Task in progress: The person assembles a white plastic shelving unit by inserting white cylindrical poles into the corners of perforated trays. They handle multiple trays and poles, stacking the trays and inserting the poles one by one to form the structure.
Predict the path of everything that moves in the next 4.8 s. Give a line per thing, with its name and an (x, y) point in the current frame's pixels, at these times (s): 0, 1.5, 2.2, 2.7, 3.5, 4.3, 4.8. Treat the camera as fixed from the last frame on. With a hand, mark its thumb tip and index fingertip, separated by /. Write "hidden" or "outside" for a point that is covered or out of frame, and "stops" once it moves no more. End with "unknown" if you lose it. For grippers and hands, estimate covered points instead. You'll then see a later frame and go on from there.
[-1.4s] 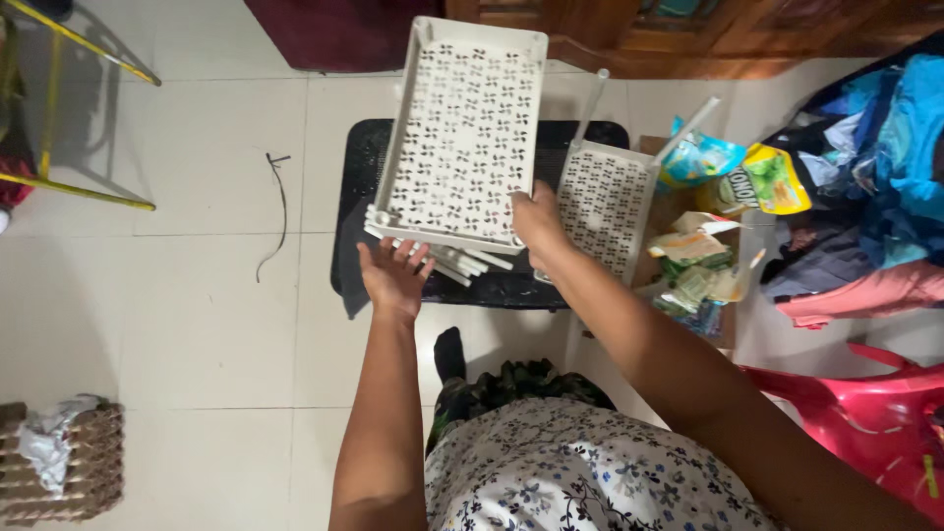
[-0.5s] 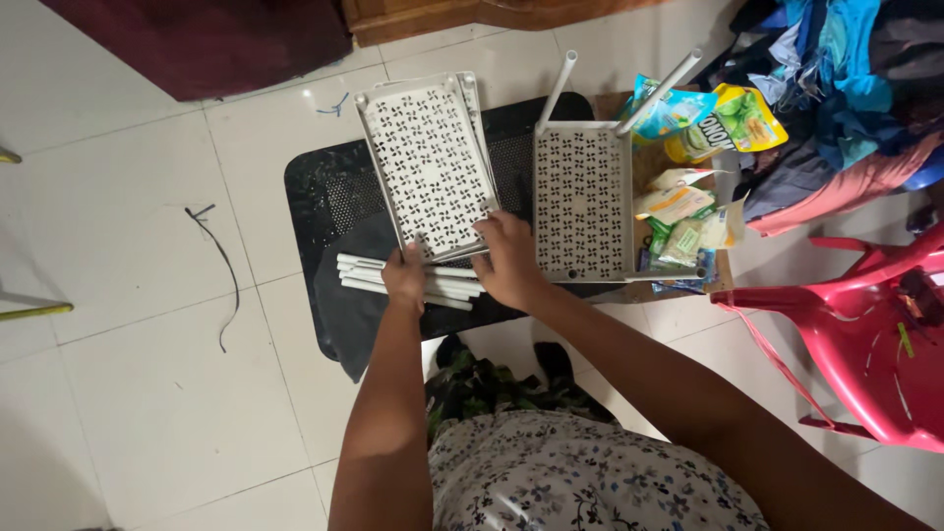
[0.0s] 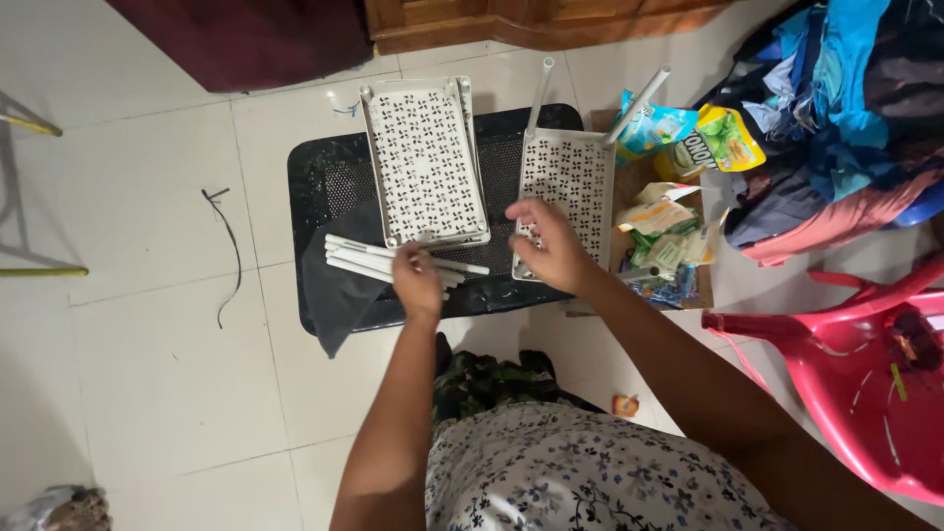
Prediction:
white perforated tray: (565, 199) (622, 245) (620, 209) (630, 217) (566, 233) (340, 234) (264, 301)
white plastic pole: hidden (566, 190) (569, 157) (602, 157) (611, 119) (514, 212) (428, 264)
white plastic pole: (637, 276) (726, 165) (758, 129) (778, 164) (680, 188) (364, 123) (282, 202)
white plastic pole: (637, 106) (675, 116) (681, 67) (715, 71) (638, 87) (262, 108) (167, 172)
white plastic pole: (538, 99) (563, 115) (557, 83) (592, 65) (531, 85) (141, 177) (71, 250)
left hand: (423, 253)/(418, 248) (563, 276)/(545, 255) (574, 257)/(550, 234) (581, 259)/(563, 235) (537, 278)/(519, 258) (367, 295)/(333, 298) (278, 361)/(245, 362)
right hand: (513, 240)/(509, 217) (507, 230)/(536, 224) (507, 229)/(549, 220) (517, 216)/(555, 208) (552, 139)/(567, 167) (525, 244)/(535, 240) (470, 279)/(464, 265)

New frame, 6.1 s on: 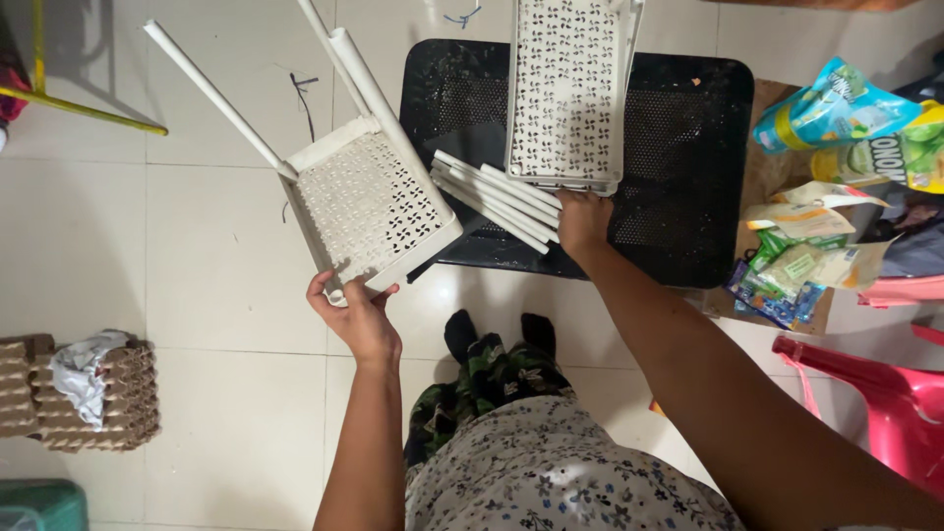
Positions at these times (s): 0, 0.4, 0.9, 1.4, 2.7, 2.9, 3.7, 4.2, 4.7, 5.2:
white perforated tray: (369, 209) (387, 209) (432, 221) (419, 222) (400, 196) (389, 195) (388, 216) (452, 206) (380, 219) (379, 208)
white plastic pole: (386, 121) (420, 125) (526, 142) (530, 142) (491, 144) (521, 158) (505, 129) (577, 94) (554, 141) (554, 185)
white plastic pole: (333, 56) (355, 62) (454, 61) (454, 62) (407, 29) (418, 27) (416, 39) (643, 56) (402, 45) (418, 46)
white plastic pole: (218, 99) (229, 96) (329, 72) (325, 68) (247, 51) (264, 42) (270, 55) (470, 25) (258, 59) (272, 57)
left hand: (356, 280)/(328, 271) (378, 285)/(348, 273) (407, 288)/(384, 268) (405, 287)/(381, 266) (404, 261)/(376, 258) (431, 260)/(419, 240) (431, 264)/(420, 246) (419, 287)/(411, 262) (395, 295)/(373, 268) (394, 298)/(375, 274)
right hand: (563, 212)/(559, 198) (540, 205)/(532, 193) (473, 205)/(507, 222) (474, 200)/(504, 213) (454, 207)/(488, 231) (460, 211)/(493, 240) (454, 200)/(481, 216) (521, 163)/(561, 183) (566, 201)/(564, 208) (579, 237)/(568, 210)

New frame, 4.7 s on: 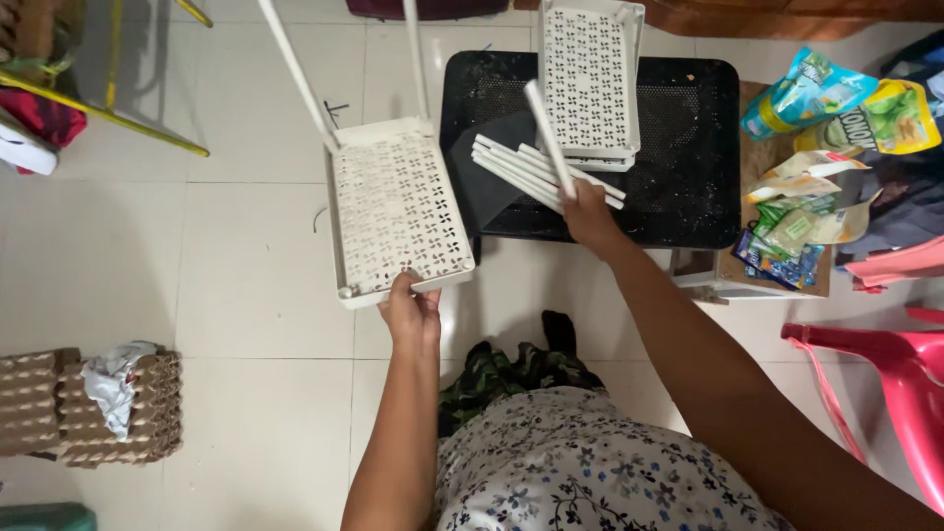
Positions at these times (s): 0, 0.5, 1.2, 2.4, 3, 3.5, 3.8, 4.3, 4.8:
white perforated tray: (398, 211) (397, 202) (413, 207) (407, 231) (430, 213) (403, 229) (442, 209) (394, 214) (385, 215)
white plastic pole: (550, 140) (552, 183) hidden hidden hidden hidden hidden hidden hidden
white plastic pole: (416, 59) (429, 60) (485, 49) (497, 139) (504, 141) (500, 141) (460, 140) (479, 132) (508, 100)
white plastic pole: (297, 74) (307, 73) (350, 53) (516, 98) (572, 104) (522, 101) (568, 90) (516, 83) (525, 110)
left hand: (414, 279)/(393, 257) (413, 282)/(395, 263) (412, 298)/(402, 277) (456, 246)/(445, 241) (465, 243)/(473, 247) (457, 249)/(458, 248) (456, 240)/(465, 257) (461, 252)/(442, 240) (434, 261)/(410, 252)
right hand: (564, 194)/(562, 201) (579, 229)/(567, 205) (541, 174)/(549, 161) (478, 201)/(494, 212) (477, 244)/(515, 229) (459, 211)/(488, 220) (460, 250)/(489, 234) (464, 212)/(483, 219) (503, 208)/(530, 199)

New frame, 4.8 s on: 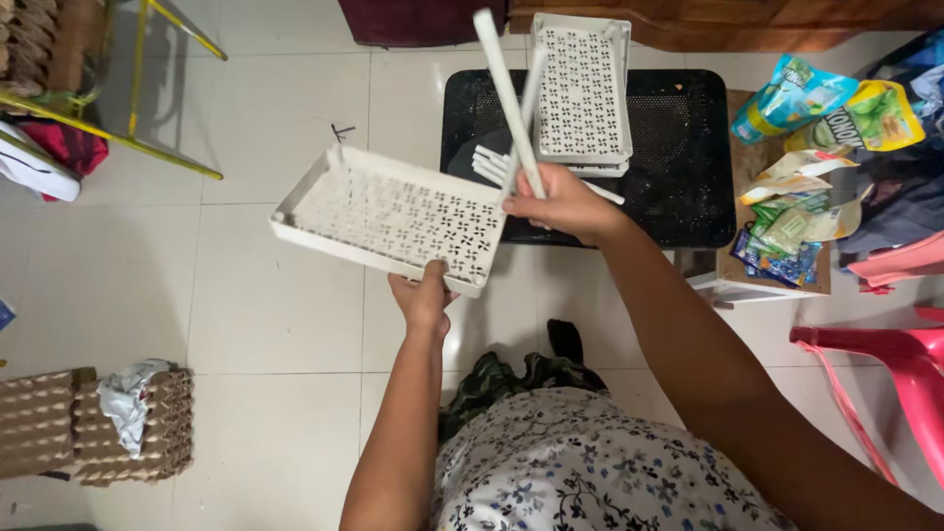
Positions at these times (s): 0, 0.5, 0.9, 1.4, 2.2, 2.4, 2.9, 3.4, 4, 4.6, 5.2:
white perforated tray: (392, 218) (372, 238) (366, 239) (368, 243) (395, 177) (421, 187) (425, 178) (419, 208) (425, 210) (424, 207) (431, 176)
white plastic pole: (510, 106) (546, 174) (540, 196) hidden hidden hidden hidden hidden hidden hidden hidden
white plastic pole: (525, 118) (457, 115) (439, 111) (460, 123) (561, 130) (552, 135) (576, 149) (536, 123) (508, 111) (515, 103) (598, 85)
left hand: (440, 262)/(416, 254) (426, 266)/(405, 277) (422, 270)/(402, 278) (424, 278)/(404, 283) (479, 266)/(461, 246) (476, 240)/(468, 230) (485, 240)/(476, 229) (481, 237)/(472, 231) (472, 237)/(474, 235) (477, 231)/(472, 225) (465, 247)/(468, 240)
right hand: (506, 207)/(531, 199) (582, 221)/(580, 207) (572, 232)/(565, 219) (546, 215)/(546, 200) (506, 165)/(507, 186) (497, 190)/(514, 212) (514, 179)/(521, 202) (489, 186)/(505, 185) (470, 194)/(496, 185) (476, 188)/(498, 182) (582, 91)/(597, 105)

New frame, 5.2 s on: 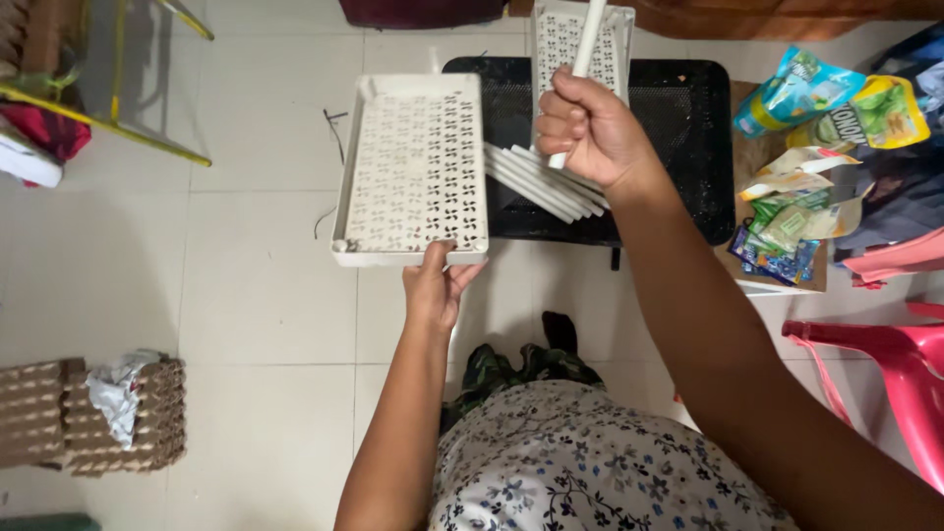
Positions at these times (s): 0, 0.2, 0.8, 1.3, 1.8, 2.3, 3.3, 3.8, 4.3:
white perforated tray: (583, 62) (583, 62) (583, 62) (583, 62) (520, 96) (526, 95) (521, 67) (606, 57) (617, 96)
white perforated tray: (413, 170) (405, 173) (376, 219) (378, 208) (382, 196) (389, 186) (392, 178) (407, 164) (412, 167)
white plastic pole: (578, 74) (580, 87) (515, 198) (499, 201) hidden hidden hidden hidden hidden
left hand: (448, 242)/(453, 234) (445, 239)/(443, 229) (431, 261)/(427, 254) (432, 258)/(430, 250) (431, 252)/(428, 241) (435, 240)/(429, 228) (441, 227)/(436, 218) (455, 220)/(450, 211) (456, 222)/(454, 213)
right hand: (562, 80)/(577, 95) (569, 97)/(560, 113) (549, 230)/(547, 212) (539, 224)/(540, 213) (552, 189)/(549, 190) (554, 190)/(551, 183) (545, 179)/(541, 173) (615, 174)/(614, 169) (629, 187)/(634, 183)

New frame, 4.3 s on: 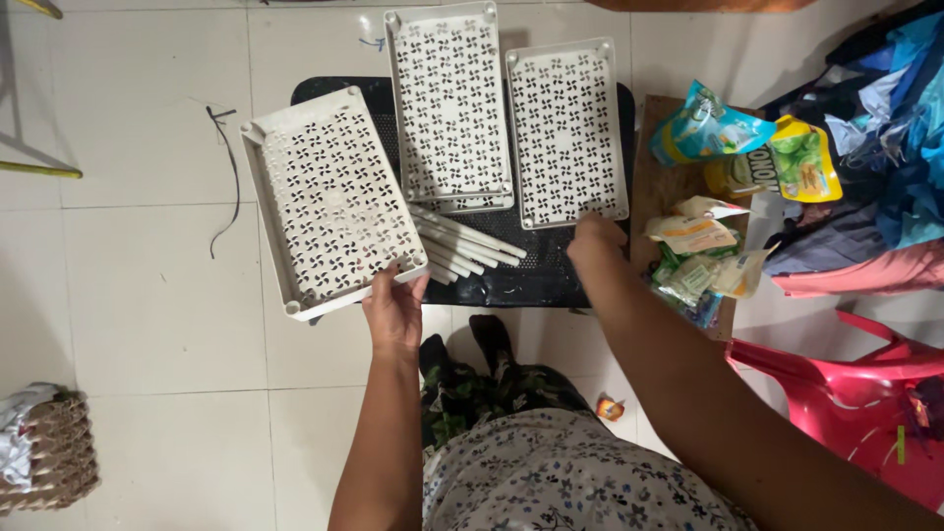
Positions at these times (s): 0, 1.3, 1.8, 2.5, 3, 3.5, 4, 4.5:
white perforated tray: (566, 136) (532, 127) stops
white perforated tray: (335, 202) (291, 229) (276, 240) (298, 235) (321, 236) (297, 254) (271, 250) (252, 253)
bunch of white plastic poles: (463, 245) (406, 231) (387, 227) (437, 231) (481, 227) (480, 226) (481, 236) (467, 253)
dark gray cloth: (339, 180) (339, 180) (339, 180) (339, 180) (339, 180) (339, 180) (339, 180) (335, 224)
left hand: (389, 266)/(387, 252) (349, 286)/(350, 274) (337, 296)/(338, 282) (350, 303)/(353, 290) (370, 302)/(372, 287) (358, 310)/(356, 295) (327, 311)/(334, 301) (303, 322)/(312, 309)
right hand: (583, 204)/(588, 199) (456, 206)/(467, 208) (416, 276)/(452, 203) (480, 262)/(483, 224) (516, 255)/(505, 212) (491, 269)/(492, 221) (497, 263)/(494, 245) (392, 248)/(410, 208)

